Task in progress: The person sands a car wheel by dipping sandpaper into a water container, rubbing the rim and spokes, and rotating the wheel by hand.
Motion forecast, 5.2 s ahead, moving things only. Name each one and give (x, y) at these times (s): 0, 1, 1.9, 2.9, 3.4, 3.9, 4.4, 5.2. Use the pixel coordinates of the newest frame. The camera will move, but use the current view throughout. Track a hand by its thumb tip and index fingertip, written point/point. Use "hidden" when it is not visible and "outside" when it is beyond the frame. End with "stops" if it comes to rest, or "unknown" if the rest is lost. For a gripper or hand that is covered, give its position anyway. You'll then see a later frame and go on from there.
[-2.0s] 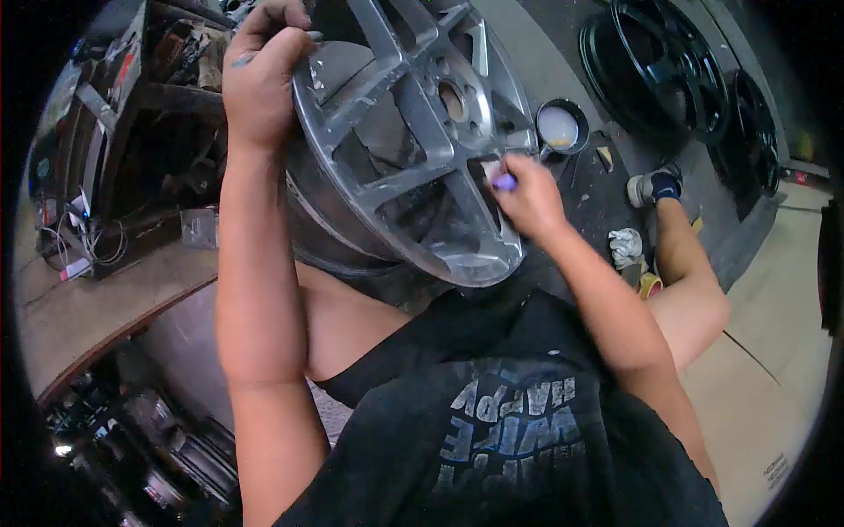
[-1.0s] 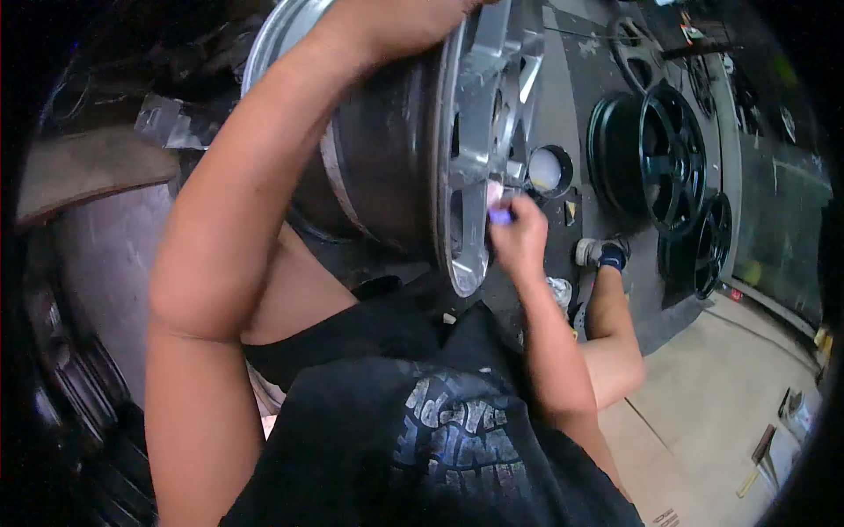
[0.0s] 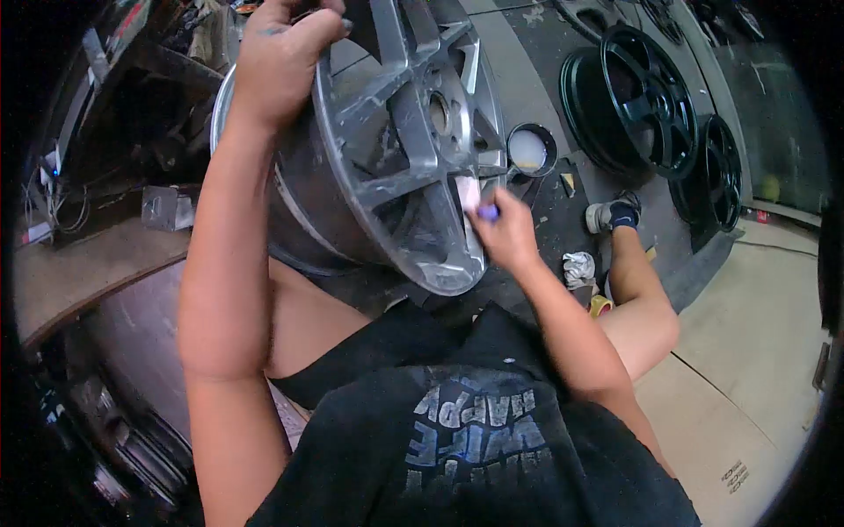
silver alloy car wheel: (382, 138) (400, 135) (394, 107) (367, 161) (384, 146) (389, 152) (375, 160) (372, 161)
sandpaper wrapped on a purple stick: (485, 211) (478, 197) (517, 143) (490, 281) (486, 215) (489, 267) (513, 194) (491, 221)
left hand: (334, 18)/(330, 11) (367, 9)/outside (357, 15)/outside (353, 9)/(359, 2) (351, 9)/outside (349, 12)/outside (346, 10)/(351, 5) (353, 7)/(356, 3)
right hand: (469, 207)/(487, 206) (471, 201)/(483, 197) (514, 149)/(521, 144) (501, 281)/(491, 270) (491, 217)/(483, 207) (496, 271)/(491, 257) (509, 206)/(494, 179) (493, 229)/(485, 213)

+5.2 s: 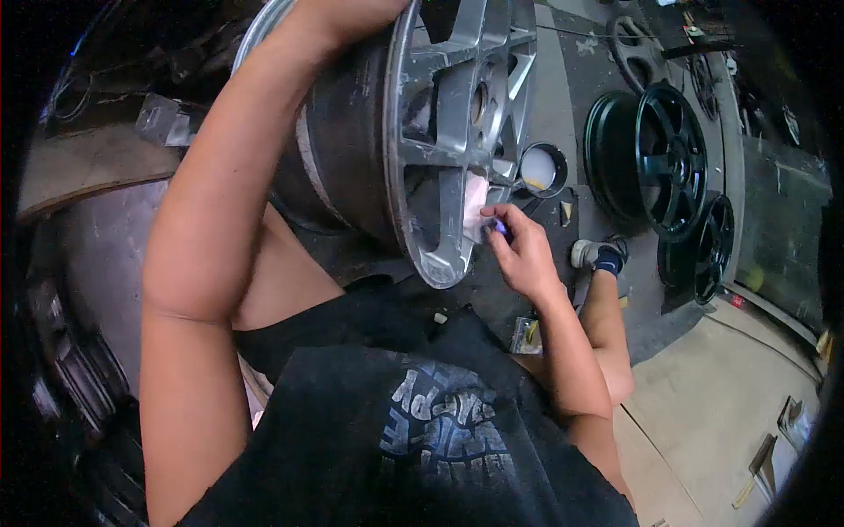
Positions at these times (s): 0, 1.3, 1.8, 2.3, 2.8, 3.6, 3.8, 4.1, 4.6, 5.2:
silver alloy car wheel: (406, 125) (428, 101) (410, 108) (391, 107) (397, 101) (404, 114) (414, 107) (424, 109) (407, 107) (428, 106)
sandpaper wrapped on a purple stick: (492, 227) (479, 235) (482, 183) (479, 230) (484, 241) (489, 194) (485, 237) (490, 212) (488, 213) (484, 240)
right hand: (492, 235)/(488, 216) (477, 225)/(481, 218) (481, 190)/(488, 188) (475, 219)/(484, 217) (476, 235)/(486, 236) (474, 200)/(490, 206) (472, 224)/(489, 230) (476, 207)/(491, 211) (471, 210)/(488, 213) (472, 228)/(487, 230)

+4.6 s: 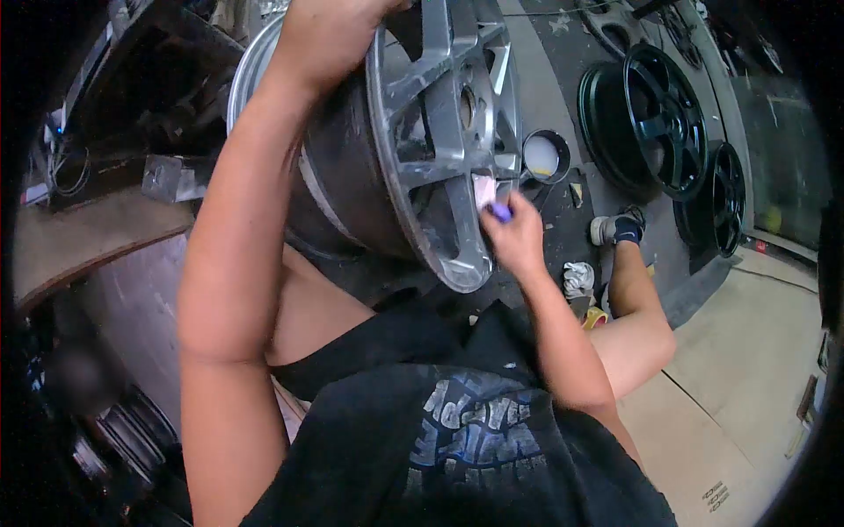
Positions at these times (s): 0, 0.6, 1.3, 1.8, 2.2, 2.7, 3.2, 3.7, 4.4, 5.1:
silver alloy car wheel: (398, 132) (418, 127) (434, 114) (397, 129) (383, 153) (381, 155) (397, 135) (423, 117) (393, 140) (414, 139)
sandpaper wrapped on a purple stick: (498, 211) (500, 238) (507, 216) (507, 205) (494, 190) (490, 196) (497, 240) (537, 145) (559, 170) (500, 229)
left hand: outside outside outside outside outside (385, 5)/outside (382, 2)/outside (390, 1)/outside outside (396, 2)/outside
right hand: (482, 211)/(499, 211) (487, 228)/(501, 227) (493, 208)/(508, 211) (489, 204)/(506, 210) (480, 200)/(500, 204) (479, 206)/(493, 205) (487, 231)/(505, 231) (533, 148)/(540, 142) (558, 169)/(541, 168) (513, 229)/(504, 218)

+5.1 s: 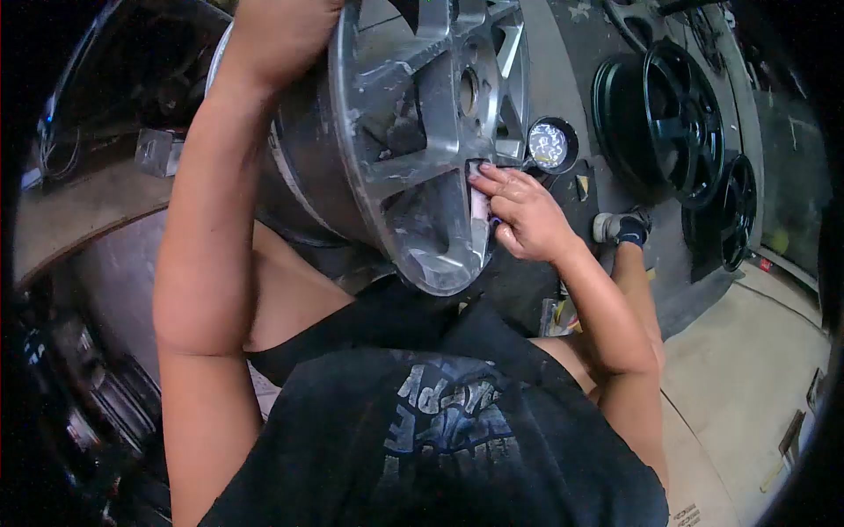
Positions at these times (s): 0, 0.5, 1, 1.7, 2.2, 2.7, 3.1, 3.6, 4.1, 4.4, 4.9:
silver alloy car wheel: (393, 125) (448, 120) (406, 135) (393, 140) (355, 126) (319, 119) (315, 115) (327, 104) (361, 80) (350, 101) (369, 87)
sandpaper wrapped on a purple stick: (496, 223) (491, 270) (520, 232) (500, 265) (512, 168) (520, 192) (521, 212) (527, 228) (519, 209) (506, 209) (447, 177)
right hand: (510, 223)/(501, 210) (501, 268)/(497, 252) (530, 239)/(498, 195) (509, 268)/(478, 237) (492, 171)/(501, 171) (502, 187)/(506, 181) (505, 205)/(509, 205) (532, 219)/(543, 191) (523, 216)/(532, 178) (508, 219)/(514, 196) (437, 204)/(424, 177)

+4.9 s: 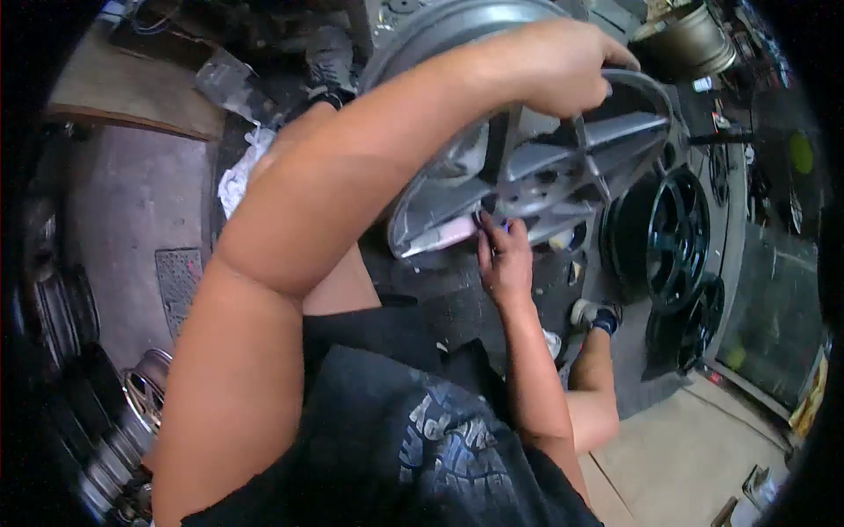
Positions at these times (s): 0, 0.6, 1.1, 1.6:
silver alloy car wheel: (521, 138) (492, 117) (500, 116) (516, 132)
sandpaper wrapped on a purple stick: (505, 225) (485, 224) (486, 228) (492, 232)
left hand: (604, 92)/(633, 78) (563, 68)/(598, 49) (564, 67)/(600, 46) (565, 57)/(596, 44)
right hand: (488, 244)/(487, 219) (483, 253)/(470, 209) stops

